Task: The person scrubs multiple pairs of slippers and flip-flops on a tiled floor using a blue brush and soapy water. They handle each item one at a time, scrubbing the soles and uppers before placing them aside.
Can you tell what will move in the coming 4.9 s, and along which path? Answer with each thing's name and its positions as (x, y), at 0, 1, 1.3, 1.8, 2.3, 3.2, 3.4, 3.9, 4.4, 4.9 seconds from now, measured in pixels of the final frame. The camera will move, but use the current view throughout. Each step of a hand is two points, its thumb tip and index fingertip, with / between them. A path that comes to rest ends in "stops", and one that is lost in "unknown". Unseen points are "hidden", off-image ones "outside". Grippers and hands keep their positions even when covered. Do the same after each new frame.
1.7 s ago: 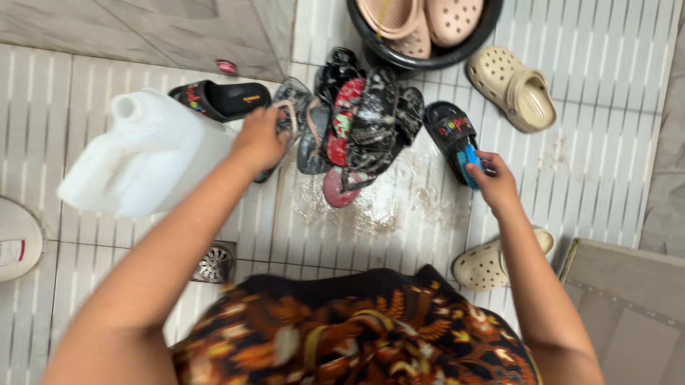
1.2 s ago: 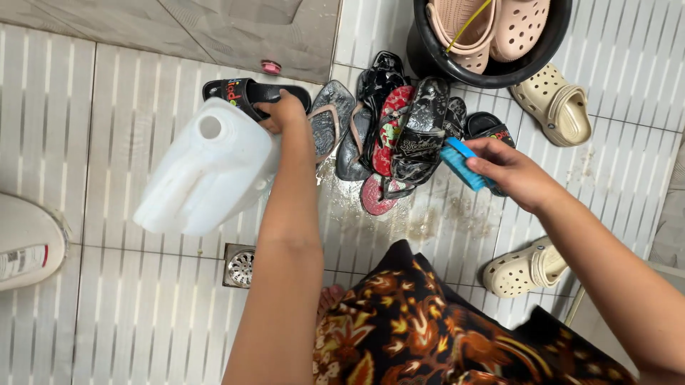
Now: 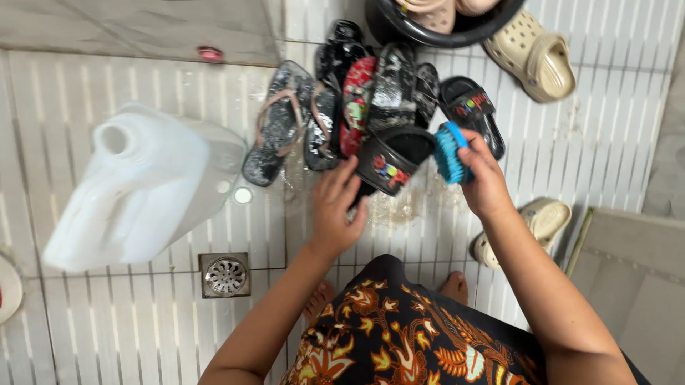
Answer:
blue scrub brush: (451, 152) (430, 166) (429, 156) (432, 169) (442, 172) (424, 191) (413, 183) (451, 167) (404, 189) (430, 170)
black slide sandal with colorful lettering: (387, 163) (395, 178) (398, 178) (391, 180) (396, 182) (402, 183) (402, 185) (387, 190) (398, 183) (378, 186)
left hand: (364, 200)/(357, 178) (394, 177)/(397, 172) (391, 180)/(396, 180) (390, 180)/(395, 185) (392, 183)/(397, 183) (380, 180)/(392, 183) (393, 194)/(397, 192) (399, 203)/(394, 207) (400, 204)/(402, 198) (395, 194)/(388, 196)
right hand: (463, 151)/(453, 137) (422, 178)/(424, 157) (419, 174)/(421, 152) (426, 186)/(424, 165) (432, 188)/(428, 167) (411, 202)/(421, 177) (407, 198)/(412, 172) (429, 184)/(443, 156) (403, 207)/(405, 179) (417, 185)/(423, 159)

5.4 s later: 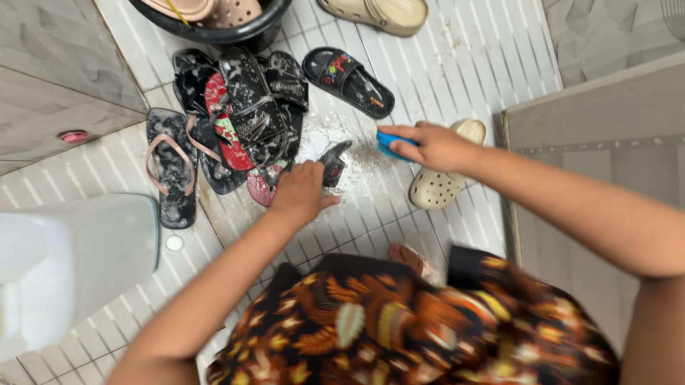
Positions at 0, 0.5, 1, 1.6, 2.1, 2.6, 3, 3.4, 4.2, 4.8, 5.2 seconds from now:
blue scrub brush: (395, 145) (361, 142) (346, 152) (361, 111) (338, 142) (341, 136) (332, 153) (352, 148) (359, 149) (350, 164) (349, 160)
black slide sandal with colorful lettering: (324, 169) (329, 169) (320, 179) (349, 153) (320, 161) (328, 164) (316, 176) (318, 180) (320, 189) (326, 204) (330, 198)
left hand: (336, 202)/(314, 176) (345, 164)/(336, 151) (343, 161)/(338, 156) (346, 150)/(339, 135) (323, 158)/(324, 139) (319, 168)/(315, 153) (302, 180)/(303, 153) (299, 192)/(300, 170) (301, 208)/(294, 193) (330, 199)/(319, 186) (333, 199)/(325, 180)
right hand: (395, 150)/(383, 131) (356, 146)/(356, 122) (345, 170)/(344, 138) (362, 117)/(358, 83) (338, 163)/(332, 128) (340, 147)/(334, 114) (332, 161)/(323, 129) (348, 154)/(345, 128) (355, 162)/(353, 134) (343, 175)/(338, 150) (343, 175)/(337, 148)

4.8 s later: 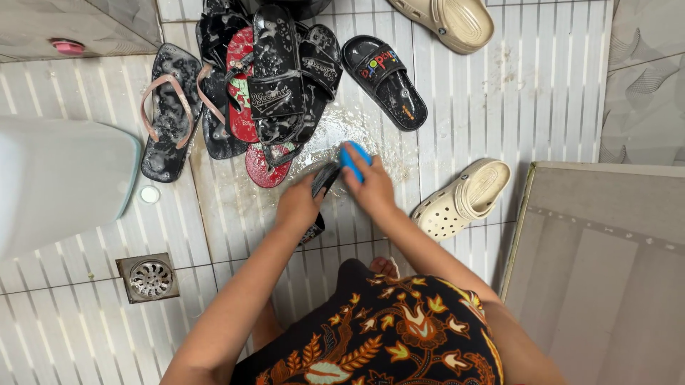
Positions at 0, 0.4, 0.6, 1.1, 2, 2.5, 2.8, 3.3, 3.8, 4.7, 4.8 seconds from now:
blue scrub brush: (354, 160) (355, 157) (343, 166) (353, 154) (400, 89) (340, 154) (330, 159) (351, 148) (360, 150) (366, 144) (364, 152)
black slide sandal with colorful lettering: (319, 195) (325, 189) (326, 198) (335, 187) (344, 151) (349, 145) (351, 137) (348, 147) (350, 154) (329, 168) (326, 169)
left hand: (325, 190)/(316, 174) (327, 192)/(324, 169) (332, 190)/(329, 168) (344, 172)/(342, 153) (340, 145)/(336, 109) (316, 135)/(317, 120) (306, 147)/(312, 124) (335, 159)/(323, 133) (349, 181)/(330, 141) (309, 173)/(302, 161) (302, 174)/(293, 164)
right hand: (344, 170)/(346, 143) (344, 171)/(346, 140) (336, 185)/(333, 153) (345, 177)/(347, 142) (390, 98)/(399, 79) (339, 172)/(340, 135) (333, 178)/(333, 139) (349, 159)/(357, 127) (361, 158)/(375, 150) (367, 160)/(376, 128) (365, 169)/(373, 139)

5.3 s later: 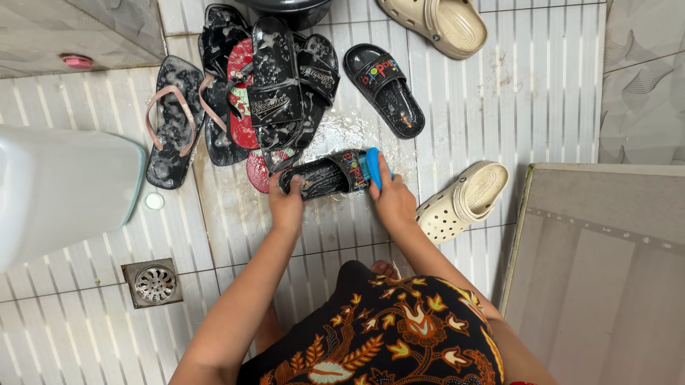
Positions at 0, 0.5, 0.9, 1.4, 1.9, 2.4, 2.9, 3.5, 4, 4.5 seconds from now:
blue scrub brush: (371, 167) (413, 121) (416, 111) (337, 176) (376, 158) (360, 156) (369, 162) (357, 158) (361, 164) (333, 154)
black slide sandal with colorful lettering: (326, 174) (344, 177) (338, 160) (345, 169) (330, 177) (324, 182) (327, 186) (334, 165) (323, 156) (307, 156)
left hand: (298, 179)/(287, 172) (327, 207)/(303, 164) (323, 188)/(313, 192) (324, 188)/(322, 171) (307, 191)/(306, 182) (302, 194)/(297, 183) (343, 196)/(323, 153) (343, 164)/(336, 137) (309, 161)/(299, 154) (307, 164)/(297, 155)
right hand: (373, 186)/(382, 155) (413, 135)/(423, 109) (410, 133)/(417, 101) (339, 185)/(336, 156) (362, 173)/(368, 148) (343, 168)/(346, 144) (365, 163)/(371, 143) (349, 171)/(357, 138) (354, 174)/(366, 147) (333, 165)/(338, 135)

